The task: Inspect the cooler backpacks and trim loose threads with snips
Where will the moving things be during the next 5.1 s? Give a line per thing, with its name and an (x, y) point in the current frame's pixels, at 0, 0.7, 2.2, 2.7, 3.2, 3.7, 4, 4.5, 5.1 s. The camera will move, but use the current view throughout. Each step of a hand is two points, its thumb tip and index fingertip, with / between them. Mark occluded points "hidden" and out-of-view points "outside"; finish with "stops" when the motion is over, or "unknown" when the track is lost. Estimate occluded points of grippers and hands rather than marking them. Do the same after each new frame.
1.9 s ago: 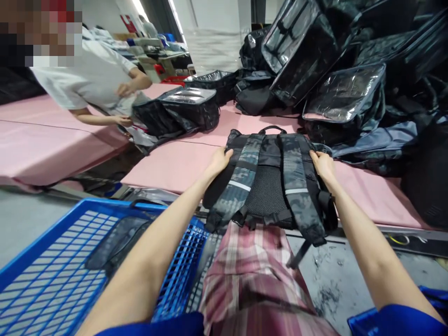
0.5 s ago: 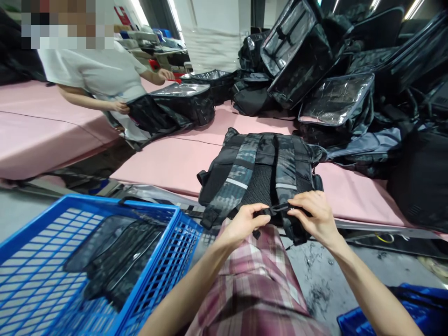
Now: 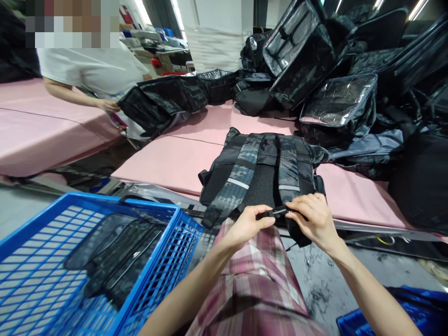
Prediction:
small metal thread snips: (284, 211) (302, 220) (283, 218) (290, 219) (285, 217) (283, 220) (288, 224) (292, 224) (281, 237)
left hand: (277, 221)/(278, 219) (281, 234)/(279, 226) (276, 224)/(264, 210) (276, 225)/(265, 210) (276, 227)/(267, 210) (267, 225)/(261, 210) (267, 225)/(259, 208) (271, 227)/(265, 211) (272, 228)/(273, 227)
right hand: (290, 212)/(288, 208) (294, 219)/(291, 215) (291, 223)/(288, 219) (292, 223)/(289, 220) (292, 219)/(290, 217) (289, 226)/(286, 220) (290, 228)/(288, 220) (292, 224)/(289, 221) (280, 236)/(264, 229)

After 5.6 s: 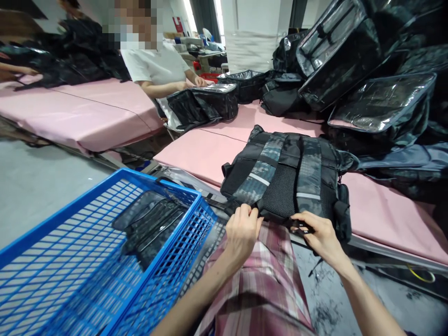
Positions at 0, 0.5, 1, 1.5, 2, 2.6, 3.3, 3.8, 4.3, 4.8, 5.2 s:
black and grey camouflage cooler backpack: (287, 177) (285, 177) (285, 178) (285, 183) (280, 186) (283, 181) (283, 182) (285, 180) (287, 179) stops
small metal thread snips: (301, 229) (301, 228) (295, 227) (287, 229) (279, 217) (280, 213) (288, 219) (300, 221) (306, 210) (307, 207) (302, 204)
left hand: (260, 218)/(257, 217) (273, 213)/(273, 216) (276, 217)/(273, 222) (237, 224)/(241, 222) (265, 223)/(271, 214) (265, 213)/(269, 206) (266, 218)/(273, 211) (284, 223)/(289, 225) (278, 196)/(278, 198) (286, 199)/(285, 201) (288, 201)/(288, 203)
right hand: (299, 225)/(290, 222) (298, 226)/(289, 225) (298, 225)/(286, 225) (290, 226)/(281, 222) (266, 216)/(260, 219) (281, 218)/(277, 211) (274, 217)/(273, 217) (286, 217)/(281, 221) (296, 208)/(297, 201) (307, 212)/(306, 206) (304, 212)/(303, 202)

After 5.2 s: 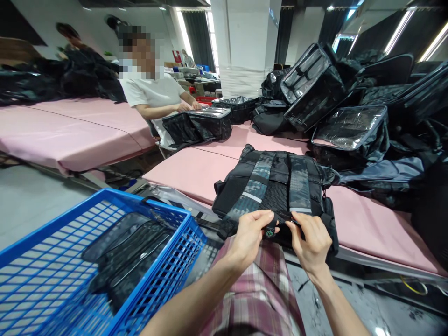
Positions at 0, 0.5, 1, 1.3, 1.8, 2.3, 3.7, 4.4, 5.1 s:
black and grey camouflage cooler backpack: (277, 194) (276, 193) (273, 194) (273, 193) (273, 193) (273, 194) (266, 198) (271, 199) (278, 195)
small metal thread snips: (290, 217) (291, 219) (296, 222) (292, 220) (295, 230) (290, 231) (251, 227) (252, 227) (315, 242)
left hand: (276, 213)/(277, 216) (276, 214)/(276, 217) (277, 217)/(279, 222) (277, 220)/(278, 223) (279, 224)/(280, 232) (279, 229)/(282, 238) (229, 230)/(234, 231) (232, 233)/(232, 227) (254, 252)/(251, 254)
right hand: (292, 224)/(290, 214) (292, 224)/(291, 216) (299, 227)/(296, 220) (297, 224)/(294, 218) (298, 231)/(294, 226) (296, 235)/(292, 229) (252, 229)/(251, 222) (254, 229)/(252, 223) (315, 243)/(311, 235)

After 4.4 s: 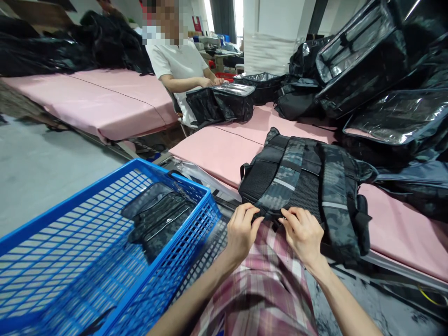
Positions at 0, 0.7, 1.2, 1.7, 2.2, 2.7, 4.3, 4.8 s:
black and grey camouflage cooler backpack: (305, 190) (319, 187) (322, 193) (328, 194) (326, 195) (330, 193) (305, 223) (324, 224)
small metal thread snips: (281, 216) (354, 242) (388, 266) (386, 258) (323, 231) (355, 250) (320, 264) (374, 203)
left hand: (259, 217)/(260, 212) (285, 241)/(281, 242) (358, 254)/(352, 256) (351, 246)/(347, 249) (312, 221)/(302, 210) (325, 226)/(320, 219) unknown
right hand: (283, 218)/(282, 211) (354, 243)/(350, 235) (389, 272)/(384, 261) (385, 261)/(381, 253) (333, 232)/(330, 213) (345, 250)/(350, 234) (324, 268)/(322, 263) (384, 211)/(381, 205)

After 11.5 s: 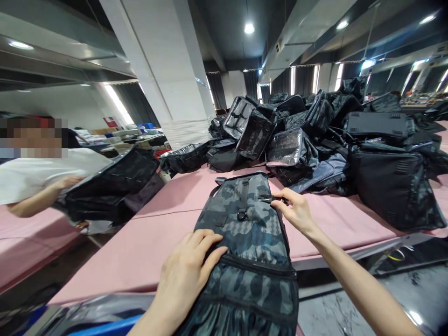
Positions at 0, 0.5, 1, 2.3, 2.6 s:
black and grey camouflage cooler backpack: (239, 257) (239, 263) (233, 277) (231, 267) (236, 266)
small metal thread snips: (276, 198) (274, 198) (271, 197) (251, 201) (253, 209)
left hand: (225, 246)/(223, 240) (227, 241)/(227, 238) (227, 226)/(233, 223) (235, 218)/(238, 220) (239, 207)/(244, 205)
right hand: (274, 200)/(273, 199) (271, 201)/(271, 202) (263, 203)/(265, 191) (257, 203)/(260, 202) (257, 205)/(261, 205)

